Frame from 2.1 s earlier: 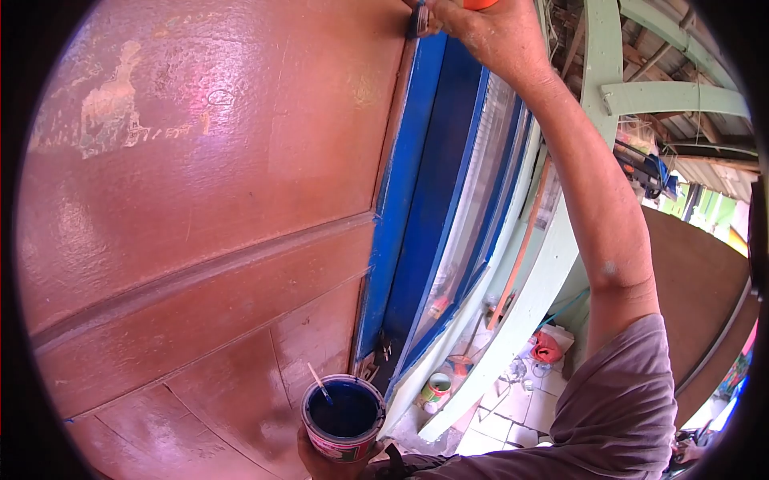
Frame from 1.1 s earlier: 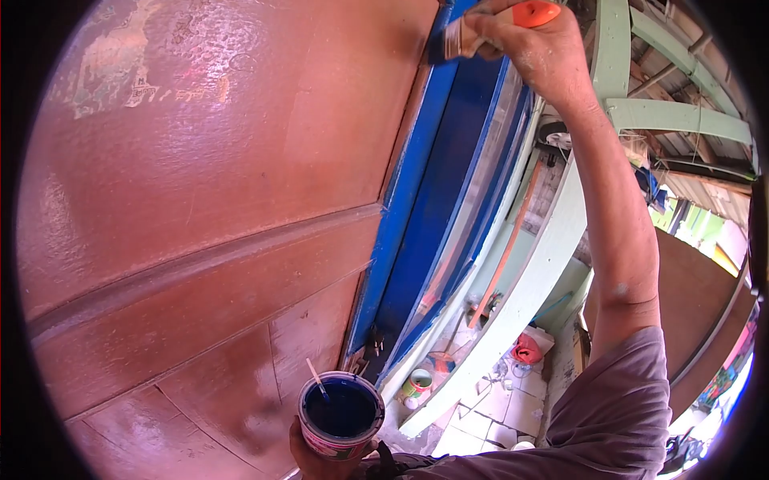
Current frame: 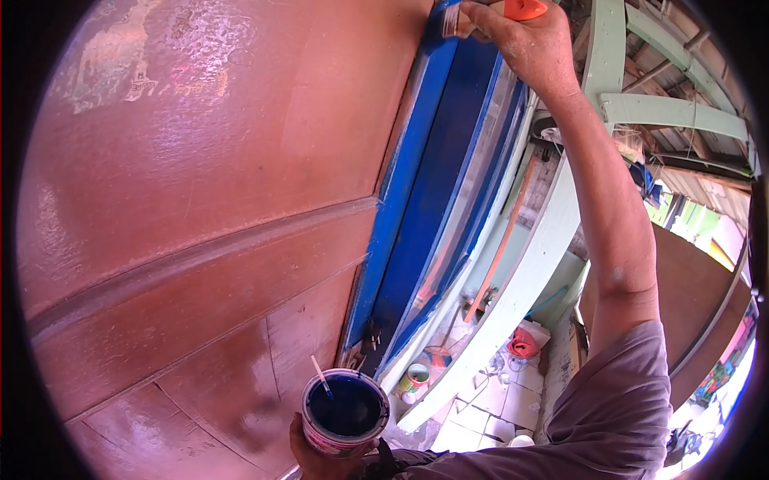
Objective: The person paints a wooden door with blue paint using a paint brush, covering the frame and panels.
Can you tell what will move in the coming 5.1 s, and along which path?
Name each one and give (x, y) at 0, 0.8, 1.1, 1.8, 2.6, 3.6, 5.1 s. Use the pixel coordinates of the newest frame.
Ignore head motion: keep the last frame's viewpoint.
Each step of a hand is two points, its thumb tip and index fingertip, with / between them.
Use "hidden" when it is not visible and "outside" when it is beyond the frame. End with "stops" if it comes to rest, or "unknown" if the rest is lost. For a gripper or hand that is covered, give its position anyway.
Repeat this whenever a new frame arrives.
wide paint brush with orange-tipped wooden handle: (483, 16) (457, 91) (483, 39) (489, 264) (389, 347) (383, 342) (425, 215)
left hand: (291, 414)/(332, 399) (349, 428)/(323, 398) (339, 431)/(325, 401) (298, 401)/(346, 380) (301, 409)/(326, 392) (296, 410)/(321, 393) (296, 402)/(343, 388)
right hand: (473, 9)/(475, 13) (444, 84)/(449, 78) (472, 35)/(476, 34) (481, 277)/(476, 256) (395, 353)/(390, 344) (377, 352)/(372, 341) (422, 224)/(429, 211)

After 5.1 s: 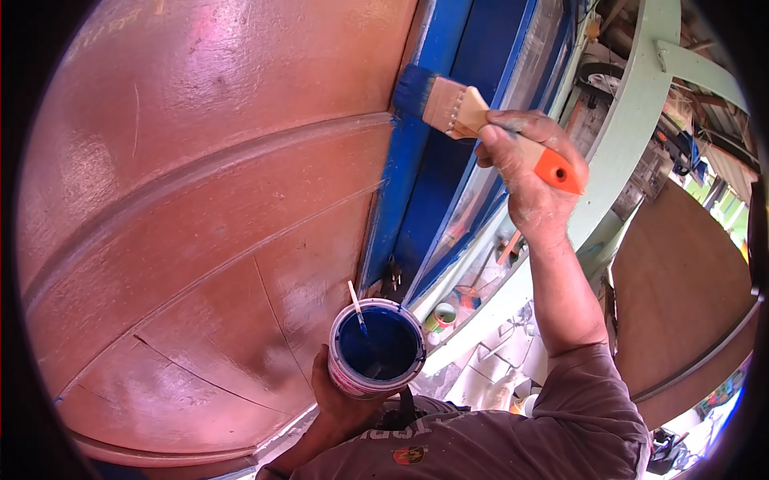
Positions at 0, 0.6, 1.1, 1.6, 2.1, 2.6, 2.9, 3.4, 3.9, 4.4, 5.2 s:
wide paint brush with orange-tipped wooden handle: (485, 126) (487, 130) (481, 133) (488, 130) (522, 78) (530, 55) (561, 15) (549, 41) outside outside outside
right hand: (481, 136)/(490, 122) (472, 141)/(486, 131) (473, 146)/(487, 137) (473, 143)/(491, 132) (511, 87)/(522, 73) (519, 56)/(529, 46) (551, 13)/(560, 2) (539, 34)/(546, 28) outside outside outside

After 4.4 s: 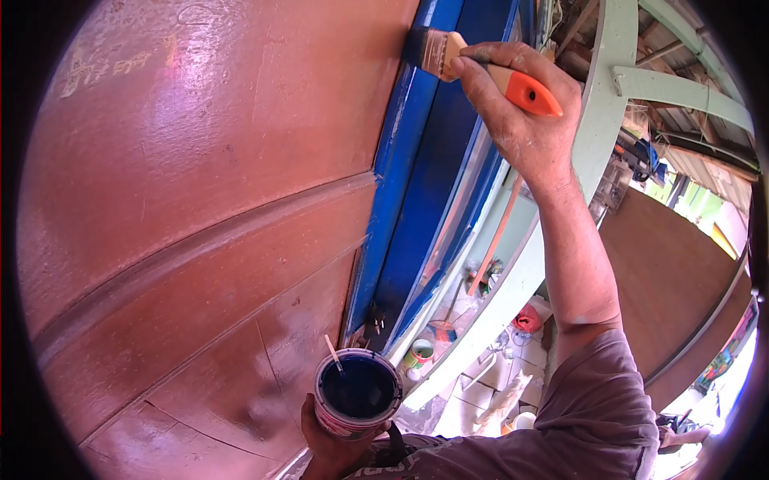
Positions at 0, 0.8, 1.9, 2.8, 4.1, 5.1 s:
wide paint brush with orange-tipped wooden handle: (478, 67) (503, 16) (482, 221) (429, 235) (445, 239) (468, 221)
open can of blue paint with a thin brush in it: (357, 392) (357, 393) (351, 403) (354, 411) (329, 422) (341, 420)
left hand: (305, 396)/(353, 373) (306, 396)/(352, 376) (307, 401)/(349, 381) (323, 419)/(345, 393) (335, 439)/(343, 403) (372, 433)/(352, 398)
right hand: (457, 67)/(469, 55) (494, 2)/(501, 6) (479, 223)/(480, 209) (434, 247)/(438, 236) (423, 260)/(435, 253) (461, 212)/(451, 205)

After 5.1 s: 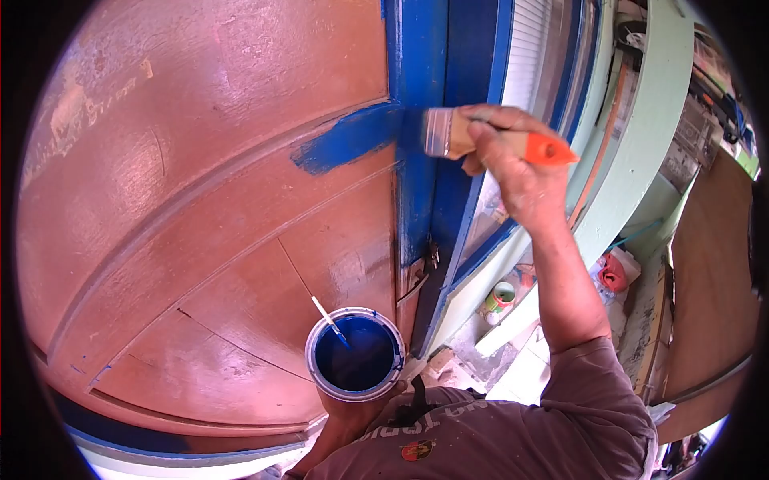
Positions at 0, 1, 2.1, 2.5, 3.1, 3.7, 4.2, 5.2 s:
wide paint brush with orange-tipped wooden handle: (485, 138) (446, 77) (425, 58) (410, 58) (427, 62) (409, 76) (320, 100) (388, 84)
open can of blue paint with a thin brush in it: (354, 354) (340, 353) (345, 348) (343, 350) (345, 352) (336, 360) stops
left hand: (376, 373)/(377, 334) (307, 354)/(353, 334) (307, 345)/(353, 328) (303, 345)/(352, 332) (308, 348)/(353, 336) (299, 356)/(345, 339) (294, 362)/(341, 343) (306, 362)/(347, 343)
right hand: (473, 127)/(464, 120) (429, 46)/(441, 79) (407, 24)/(422, 52) (378, 30)/(401, 60) (394, 36)/(423, 65) (378, 45)/(407, 79) (287, 66)/(316, 101) (344, 59)/(375, 90)

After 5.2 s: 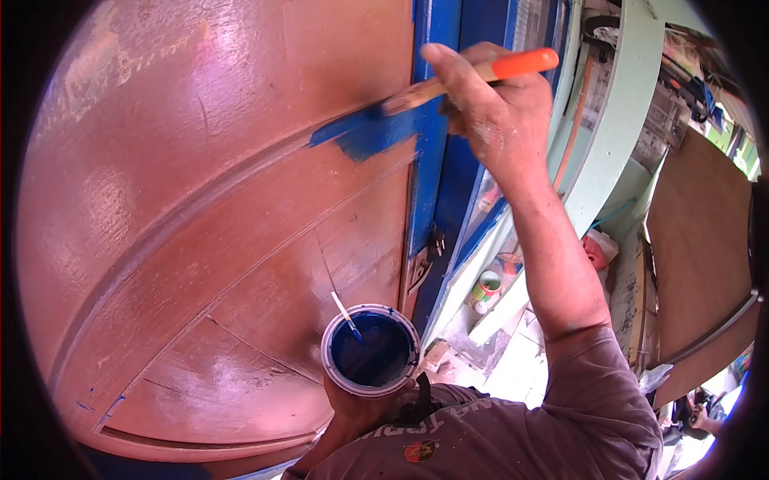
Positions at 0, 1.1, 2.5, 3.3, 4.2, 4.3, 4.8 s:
wide paint brush with orange-tipped wooden handle: (457, 80) (502, 146) (498, 180) (446, 208) (428, 216) (423, 234) (484, 149)
open can of blue paint with a thin brush in it: (370, 350) (360, 362) (357, 359) (347, 359) (347, 357) (349, 356) (359, 353)
left hand: (342, 358)/(376, 334) (381, 383)/(385, 342) (397, 369)/(388, 336) (316, 364)/(365, 331) (331, 361)/(366, 327) (359, 364)/(367, 327) (344, 361)/(376, 329)
right hand: (424, 55)/(438, 84) (494, 144)/(493, 131) (487, 183)/(489, 176) (422, 205)/(431, 198) (404, 228)/(420, 217) (405, 251)/(414, 234) (473, 148)/(473, 142)

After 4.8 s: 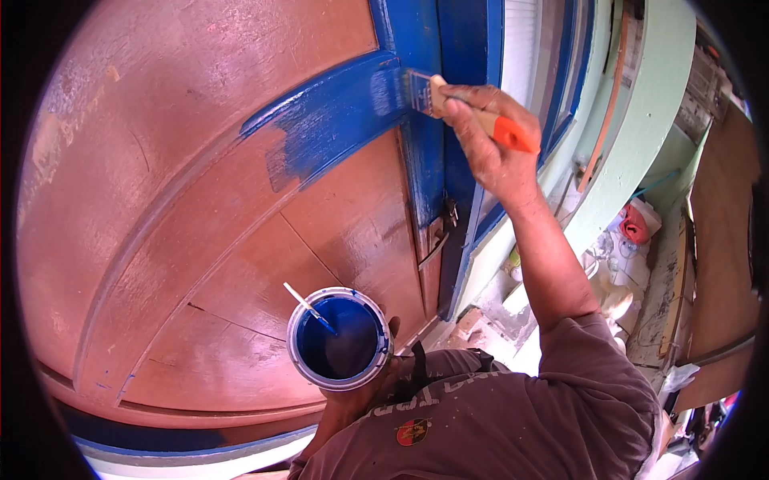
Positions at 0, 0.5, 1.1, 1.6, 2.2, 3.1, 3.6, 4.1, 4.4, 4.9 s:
wide paint brush with orange-tipped wooden handle: (463, 107) (418, 120) (497, 69) (529, 46) outside (507, 164) (477, 228) (476, 118) (466, 243) (422, 303)
open can of blue paint with a thin brush in it: (339, 338) (340, 344) (347, 339) (357, 337) (358, 335) (361, 335) (356, 343) (337, 365) (318, 380) (332, 376)
left hand: (321, 346)/(361, 313) (340, 355)/(360, 314) (386, 354)/(372, 309) (368, 352)/(377, 306) (358, 353)/(386, 313) (361, 354)/(388, 310) (362, 346)/(386, 311) (328, 366)/(361, 332) (300, 385)/(338, 355) (361, 370)/(380, 333)
right hand: (447, 107)/(447, 99) (404, 124)/(410, 114) (492, 55)/(478, 62) (510, 39)/(504, 37) unknown

